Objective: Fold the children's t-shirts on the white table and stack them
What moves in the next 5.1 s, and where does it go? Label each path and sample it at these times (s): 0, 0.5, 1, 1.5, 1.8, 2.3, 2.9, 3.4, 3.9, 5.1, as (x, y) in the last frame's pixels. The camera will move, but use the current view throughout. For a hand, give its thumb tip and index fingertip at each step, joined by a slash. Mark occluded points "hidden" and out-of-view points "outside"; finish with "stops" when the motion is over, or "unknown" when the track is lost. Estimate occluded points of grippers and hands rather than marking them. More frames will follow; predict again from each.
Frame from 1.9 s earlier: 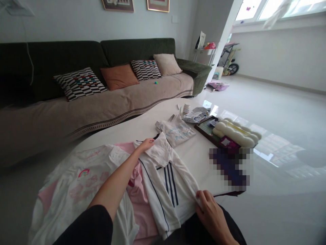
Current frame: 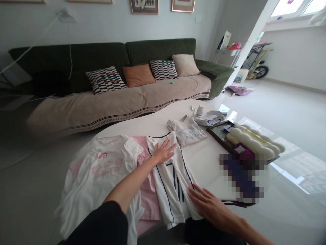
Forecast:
white jersey with navy collar and number 7: (173, 177) (175, 178) (172, 162) (171, 163) (172, 163) (175, 142) (177, 173) (176, 169) (177, 169) (187, 131)
left hand: (174, 157)/(176, 147) (165, 230)/(178, 208) (159, 154)/(160, 156) (156, 154)/(155, 153) (155, 154)/(153, 149) (160, 158)/(163, 153) (173, 158)/(174, 155) (164, 164)/(158, 154) (163, 158)/(161, 156) (178, 128)/(171, 125)
right hand: (202, 207)/(189, 192) (209, 211)/(187, 204) (180, 145)/(177, 148) (180, 152)/(180, 149) (180, 151)/(181, 145) (188, 141)/(186, 137) (190, 143)/(187, 144) (190, 162)/(192, 151) (193, 164)/(194, 161) (196, 124)/(196, 120)

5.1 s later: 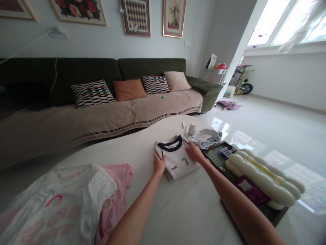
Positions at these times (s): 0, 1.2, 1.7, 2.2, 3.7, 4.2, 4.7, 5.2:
white jersey with navy collar and number 7: (177, 157) (165, 170) stops
white t-shirt with pink rainbow print: (56, 211) (56, 211) outside outside outside outside outside outside
left hand: (165, 154)/(157, 149) (134, 216)/(129, 183) outside unknown
right hand: (188, 148)/(188, 142) (167, 179)/(169, 167) outside outside outside outside/(72, 242) outside/(65, 242) outside/(98, 197)

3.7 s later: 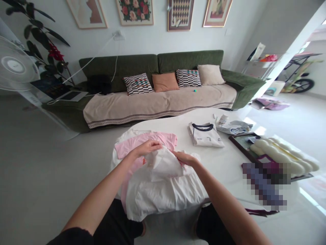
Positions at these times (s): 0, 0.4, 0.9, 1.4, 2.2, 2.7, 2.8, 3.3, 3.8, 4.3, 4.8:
white t-shirt with pink rainbow print: (163, 180) (164, 177) (164, 172) (164, 171) (164, 177) (171, 178) (171, 178) (168, 179) (169, 178) (168, 176) (177, 181)
left hand: (163, 148)/(164, 150) (149, 151)/(151, 156) (141, 148)/(137, 155) (139, 144)/(143, 147) (153, 149)/(154, 146) unknown
right hand: (170, 151)/(171, 158) (178, 146)/(174, 144) (179, 143)/(176, 140) (180, 150)/(177, 135) (183, 150)/(180, 148) (190, 154)/(191, 159) (193, 154)/(190, 158) (181, 157)/(177, 160) (189, 155)/(186, 151) (184, 148)/(185, 146) (196, 123)/(194, 118)

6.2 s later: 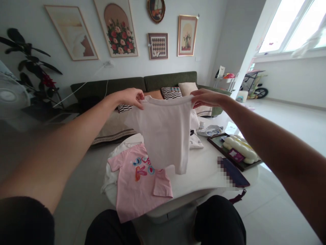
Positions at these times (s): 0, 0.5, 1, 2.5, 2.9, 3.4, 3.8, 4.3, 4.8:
white t-shirt with pink rainbow print: (164, 133) (168, 135) (167, 130) (179, 132) (180, 160) (181, 160) (181, 164) stops
left hand: (144, 106)/(144, 102) (139, 110)/(139, 108) (131, 104)/(133, 103) (142, 105)/(141, 102) (154, 136)/(156, 137) (155, 139)/(158, 138) (157, 142)/(156, 143) (152, 145)/(150, 146) (149, 148)/(148, 149)
right hand: (188, 105)/(189, 104) (194, 108)/(195, 108) (199, 112)/(201, 108) (235, 94)/(236, 94) (198, 126)/(197, 127) (190, 129)/(189, 131) (192, 136)/(193, 136) (194, 132)/(196, 130) (168, 203)/(164, 197)

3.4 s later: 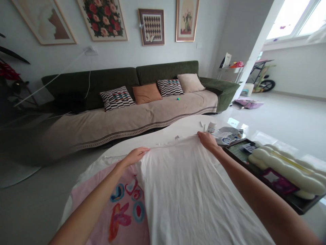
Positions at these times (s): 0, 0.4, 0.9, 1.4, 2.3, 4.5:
white t-shirt with pink rainbow print: (188, 194) (189, 197) (190, 202) (192, 210) (193, 217) (202, 207)
left hand: (145, 154)/(151, 152) (149, 158)/(149, 158) (141, 165)/(138, 166) (136, 171)/(136, 172) (143, 178)/(142, 178) (157, 156)/(156, 154)
right hand: (199, 137)/(198, 139) (202, 146)/(202, 146) (207, 142)/(209, 138) outside outside outside

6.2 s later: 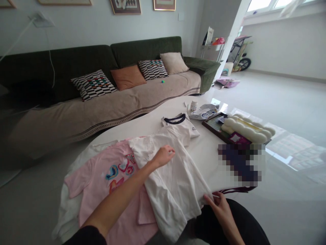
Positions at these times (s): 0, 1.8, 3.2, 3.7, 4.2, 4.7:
white t-shirt with pink rainbow print: (171, 180) (165, 180) (170, 198) (159, 160) (159, 163) (157, 157)
left hand: (171, 150)/(172, 149) (146, 140)/(145, 138) outside (164, 183)/(157, 168) (155, 156)/(157, 156) (141, 147)/(140, 144)
right hand: (208, 198)/(211, 195) (201, 222)/(193, 219) (221, 239)/(206, 228) (169, 150)/(168, 150) (170, 145)/(167, 146) (164, 137)/(163, 135)

